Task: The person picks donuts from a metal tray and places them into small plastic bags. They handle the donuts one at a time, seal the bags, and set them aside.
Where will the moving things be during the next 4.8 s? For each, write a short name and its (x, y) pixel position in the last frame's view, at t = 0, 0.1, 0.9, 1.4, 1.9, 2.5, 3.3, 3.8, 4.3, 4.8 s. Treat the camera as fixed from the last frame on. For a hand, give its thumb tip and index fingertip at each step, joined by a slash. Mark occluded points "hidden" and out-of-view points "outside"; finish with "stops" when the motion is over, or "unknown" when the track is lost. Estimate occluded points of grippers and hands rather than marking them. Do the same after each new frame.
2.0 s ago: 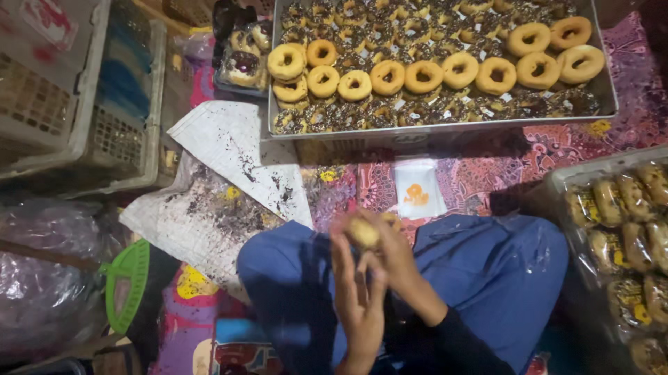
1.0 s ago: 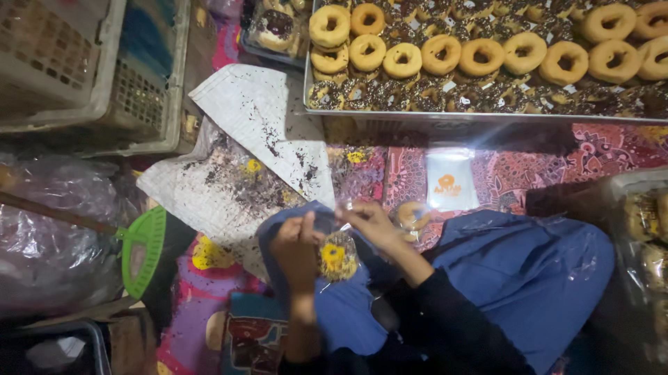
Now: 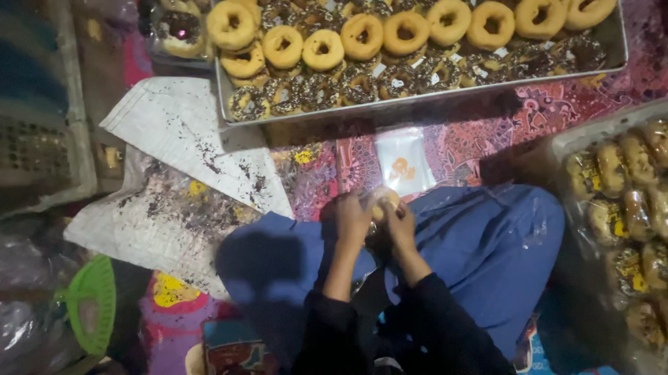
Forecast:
bagged sprinkle donut: (383, 201) (384, 207) (486, 287) (530, 332) outside outside outside outside hidden hidden
pair of bagged donuts: (378, 214) (378, 221) (500, 260) (540, 309) outside outside outside outside hidden hidden
left hand: (374, 194)/(361, 194) (374, 203)/(361, 199) (493, 315)/(431, 216) (543, 358)/(509, 249) (514, 279)/(502, 232) (364, 235)/(373, 222) (352, 221)/(360, 214) (354, 225)/(360, 218) (338, 227)/(332, 216) (272, 259)/(262, 249)
right hand: (387, 202)/(385, 202) (383, 208)/(384, 205) (469, 301)/(524, 257) (504, 339)/(529, 285) outside outside outside outside outside (382, 141)/(391, 134)

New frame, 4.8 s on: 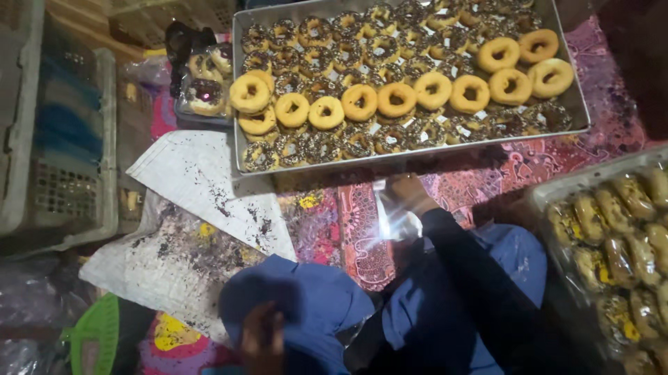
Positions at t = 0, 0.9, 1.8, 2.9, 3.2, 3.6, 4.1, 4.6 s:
chocolate sprinkle donut: (359, 102) (359, 102) (357, 157) (391, 305) (402, 356) (402, 367) (309, 281) (341, 324)
small clear plastic bag: (397, 211) (394, 211) (301, 223) (351, 295) (400, 347) (401, 367) (307, 285) (339, 313)
left hand: (279, 313)/(270, 302) (364, 212)/(370, 192) (274, 222)/(293, 211) (346, 262)/(343, 246) (401, 321)/(404, 318) (384, 357)/(380, 351) (302, 310)/(285, 275) (314, 282)/(324, 280)
right hand: (384, 197)/(391, 190) (380, 249)/(382, 209) (357, 186)/(368, 124) (393, 326)/(386, 316) (400, 323)/(396, 306) (409, 363)/(394, 345) (388, 283)/(379, 234) (344, 311)/(339, 270)

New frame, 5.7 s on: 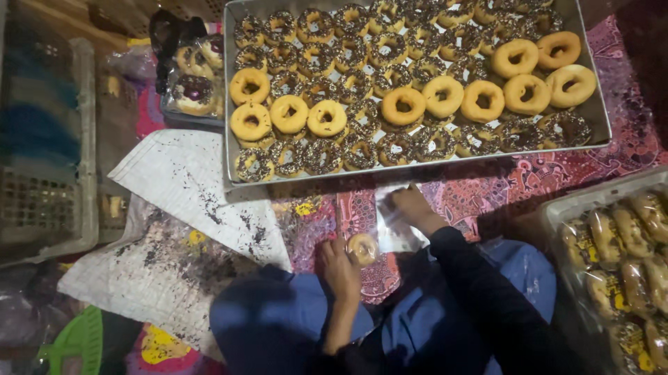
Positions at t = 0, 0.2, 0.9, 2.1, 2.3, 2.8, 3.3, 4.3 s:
chocolate sprinkle donut: (327, 118) (327, 118) (327, 118) (327, 118) (327, 118) (329, 111) (345, 159) (363, 275)
small clear plastic bag: (399, 219) (398, 214) (406, 236) (420, 251) (440, 240) (259, 252) (287, 244) (367, 292)
left hand: (352, 248)/(345, 241) (387, 224)/(372, 209) (399, 231)/(406, 220) (457, 266)/(458, 252) (465, 298)/(471, 277) (237, 256)/(245, 248) (261, 255)/(269, 245) (361, 306)/(355, 279)
right hand: (392, 210)/(394, 206) (407, 230)/(408, 231) (435, 267)/(422, 252) (445, 281)/(438, 263) (438, 280)/(430, 245) (323, 138)/(324, 121) (348, 189)/(356, 135) (375, 347)/(371, 340)

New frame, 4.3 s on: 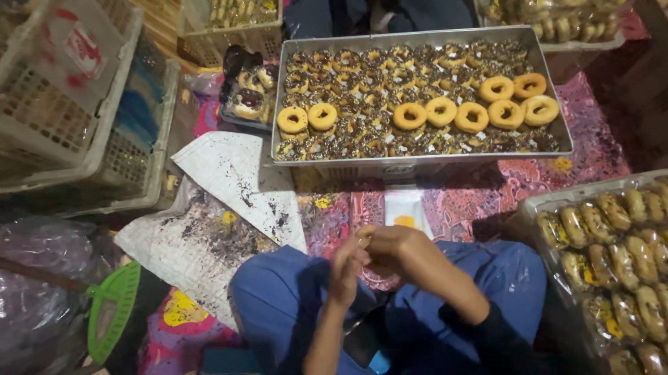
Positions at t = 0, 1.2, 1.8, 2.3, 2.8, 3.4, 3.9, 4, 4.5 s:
chocolate sprinkle donut: (367, 237) (346, 278) (340, 285) (321, 284) (313, 269) (344, 251) (371, 236) stops
small clear plastic bag: (369, 245) (344, 271) (337, 273) (320, 271) (313, 272) (345, 252) (370, 236) stops
small clear plastic bag: hidden (406, 221) (406, 221) (406, 221) (406, 221) (401, 210) (333, 194) (311, 206) (316, 212)
left hand: (364, 253)/(360, 235) (333, 256)/(342, 244) (318, 249)/(329, 246) (303, 244)/(304, 249) (300, 270)/(296, 277) (393, 211)/(381, 202) (315, 186)/(327, 179) (295, 199)/(304, 193) (296, 204)/(305, 196)
right hand: (373, 260)/(370, 254) (449, 214)/(450, 215) (343, 273)/(344, 237) (333, 242)/(333, 245) (372, 261)/(376, 259) (406, 229)/(405, 226) (375, 170)/(378, 160) (391, 122)/(401, 114) (403, 138)/(407, 108)

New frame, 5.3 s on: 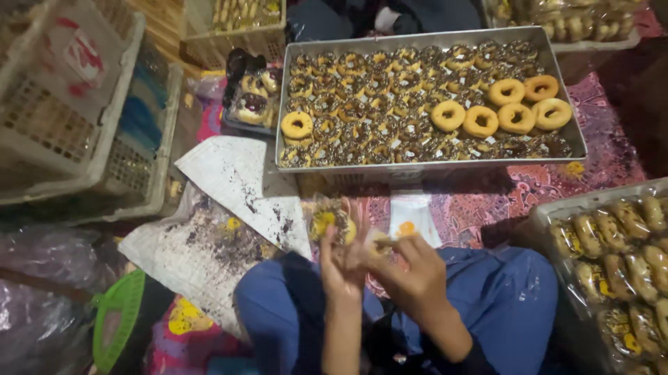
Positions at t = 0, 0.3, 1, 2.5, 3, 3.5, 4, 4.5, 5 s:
chocolate sprinkle donut: hidden hidden hidden hidden hidden hidden hidden (506, 348) outside
chocolate sprinkle donut: (380, 245) (380, 245) (380, 245) (380, 245) (380, 245) (369, 249) (409, 248) (507, 334) outside
chocolate sprinkle donut: (332, 226) (387, 294) (395, 326) (328, 279) (301, 297) (368, 243) (409, 241) (490, 318) outside
small clear plastic bag: (334, 224) (376, 280) (393, 317) (325, 268) (303, 301) (368, 243) (409, 241) hidden hidden
left hand: (332, 232)/(342, 209) (347, 258)/(350, 241) (385, 305)/(383, 305) (300, 239)/(303, 240) (285, 294)/(282, 300) (365, 245)/(354, 241) (416, 243)/(392, 222) (513, 363)/(493, 287) (412, 257)/(421, 244)
right hand: (365, 272)/(366, 245) (381, 286)/(385, 274) (399, 300)/(401, 287) (339, 236)/(334, 235) (322, 290)/(326, 304) (381, 247)/(389, 247) (412, 252)/(429, 231) (481, 355)/(505, 306) outside

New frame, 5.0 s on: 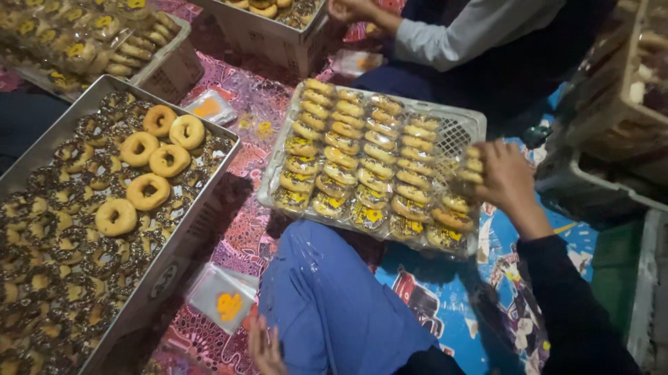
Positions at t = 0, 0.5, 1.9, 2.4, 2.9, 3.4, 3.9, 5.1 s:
chocolate sprinkle donut: (470, 178) (444, 189) hidden hidden hidden hidden hidden hidden
chocolate sprinkle donut: (473, 166) (445, 175) hidden hidden hidden hidden hidden hidden
chocolate sprinkle donut: (474, 153) (447, 163) hidden hidden hidden hidden hidden hidden
chocolate sprinkle donut: (116, 217) (116, 217) (116, 217) (116, 217) (116, 217) (94, 285) outside outside
small clear plastic bag: (222, 299) (222, 299) (223, 303) (203, 307) outside outside outside outside
left hand: (255, 332)/(250, 311) (262, 350)/(268, 341) outside (196, 330)/(179, 332) outside outside outside outside
right hand: (471, 184)/(472, 146) (435, 194)/(448, 148) (196, 309)/(189, 295) (227, 311)/(220, 313) (142, 349)/(116, 330) (88, 306)/(68, 253) outside (219, 287)/(216, 280)

